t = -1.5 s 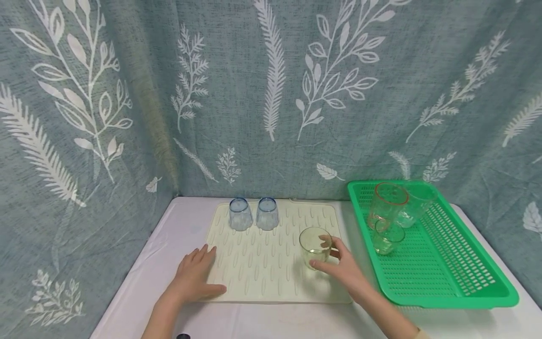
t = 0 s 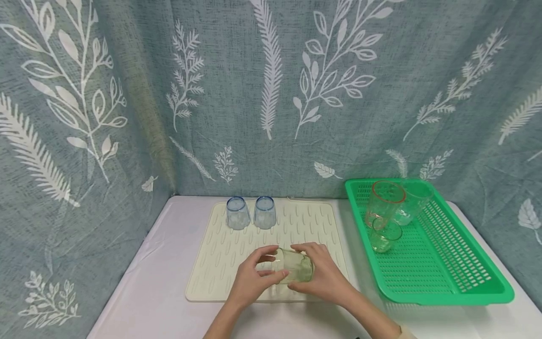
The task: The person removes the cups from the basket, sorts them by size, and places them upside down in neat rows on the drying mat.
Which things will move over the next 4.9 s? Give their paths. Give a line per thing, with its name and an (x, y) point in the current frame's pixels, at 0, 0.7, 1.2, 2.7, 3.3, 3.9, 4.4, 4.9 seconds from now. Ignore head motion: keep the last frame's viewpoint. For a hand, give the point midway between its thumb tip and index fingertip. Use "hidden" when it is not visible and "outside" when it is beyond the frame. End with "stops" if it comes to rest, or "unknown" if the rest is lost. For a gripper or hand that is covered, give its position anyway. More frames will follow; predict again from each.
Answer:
small green glass: (293, 266) (286, 251) (283, 253) (296, 219) (293, 214) stops
left hand: (272, 254) (258, 243) (256, 246) (201, 273) (200, 275) unknown
right hand: (279, 262) (285, 247) (282, 248) (289, 209) (284, 205) (281, 205) (287, 206) (300, 203)

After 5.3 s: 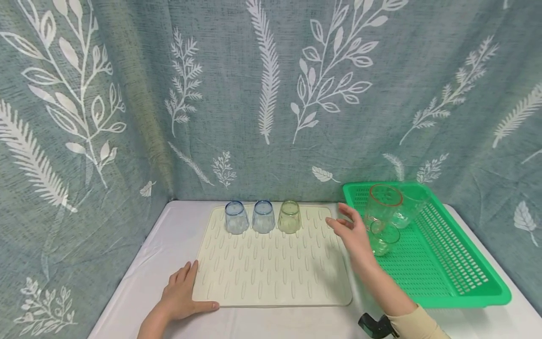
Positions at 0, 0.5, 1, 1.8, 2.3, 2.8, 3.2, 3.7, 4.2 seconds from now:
small green glass: (384, 240) (384, 240) (384, 240) (385, 240) (385, 240) (385, 240) (386, 237) (388, 232) (365, 223)
right hand: (320, 209) (354, 214) (372, 221) (374, 234) (370, 236) (368, 235) (370, 231) (371, 221) (350, 220)

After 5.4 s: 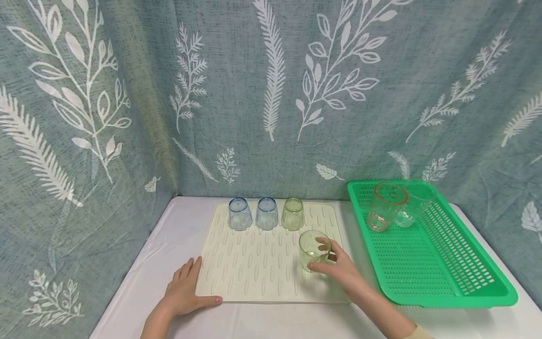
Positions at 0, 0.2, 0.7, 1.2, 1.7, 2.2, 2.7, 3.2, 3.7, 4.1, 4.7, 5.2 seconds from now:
small green glass: (314, 250) (315, 252) (306, 256) (296, 265) (294, 270) (292, 262) (286, 253) (292, 247) (314, 231) (323, 220) (321, 214) (319, 215)
left hand: (203, 274) (211, 270) (256, 258) (271, 258) (277, 260) (267, 251) (260, 247) (250, 246) (212, 257) (203, 271) (203, 273) unknown
right hand: (300, 248) (300, 249) (293, 253) (283, 264) (280, 268) (283, 253) (284, 249) (289, 240) (307, 224) (315, 212) (311, 208) (309, 207)

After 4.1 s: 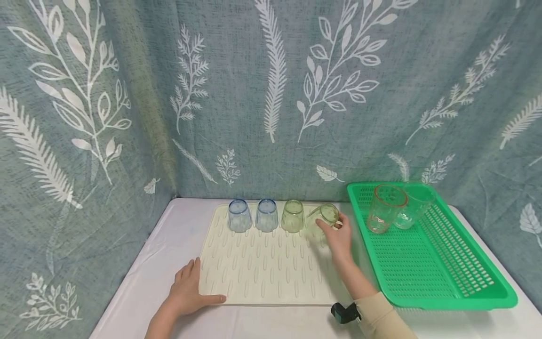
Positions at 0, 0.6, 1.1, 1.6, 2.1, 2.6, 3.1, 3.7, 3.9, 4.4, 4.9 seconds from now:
right hand: (315, 213) (311, 209) (309, 209) (309, 206) (313, 194) (362, 174) (409, 175) (416, 196) (414, 201) (403, 206) (399, 207)

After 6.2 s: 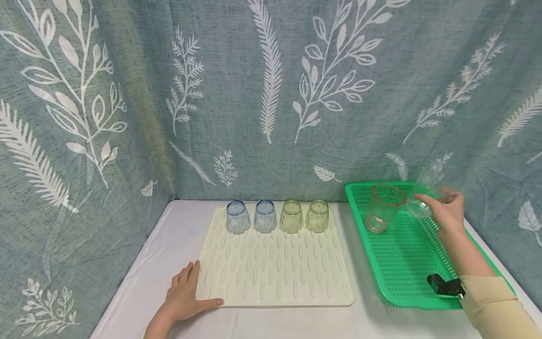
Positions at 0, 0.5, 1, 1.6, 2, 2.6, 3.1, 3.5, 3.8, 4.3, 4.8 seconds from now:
tall clear glass: (429, 195) (428, 190) (387, 198) (341, 219) (320, 238) (313, 247) (296, 253) (292, 265) (291, 268) (288, 264) (277, 254)
right hand: (414, 189) (410, 185) (369, 194) (327, 220) (309, 240) (300, 247) (292, 255) (283, 263) (281, 265) (286, 251) (286, 243)

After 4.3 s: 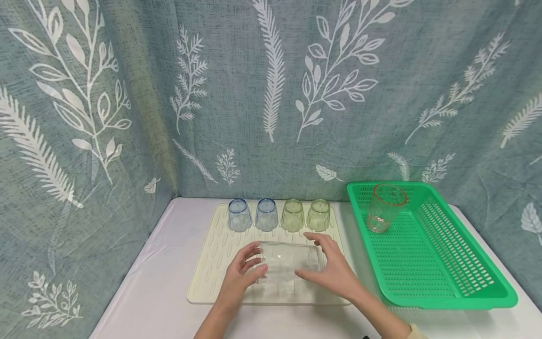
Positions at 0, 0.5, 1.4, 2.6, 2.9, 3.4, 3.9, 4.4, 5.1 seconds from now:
tall clear glass: (290, 262) (279, 252) (263, 245) (240, 240) (234, 244) stops
left hand: (253, 249) (240, 246) (216, 257) (200, 276) (200, 276) unknown
right hand: (288, 249) (288, 241) (268, 231) (232, 224) (223, 229) (219, 231) (219, 230) (237, 223) (297, 201)

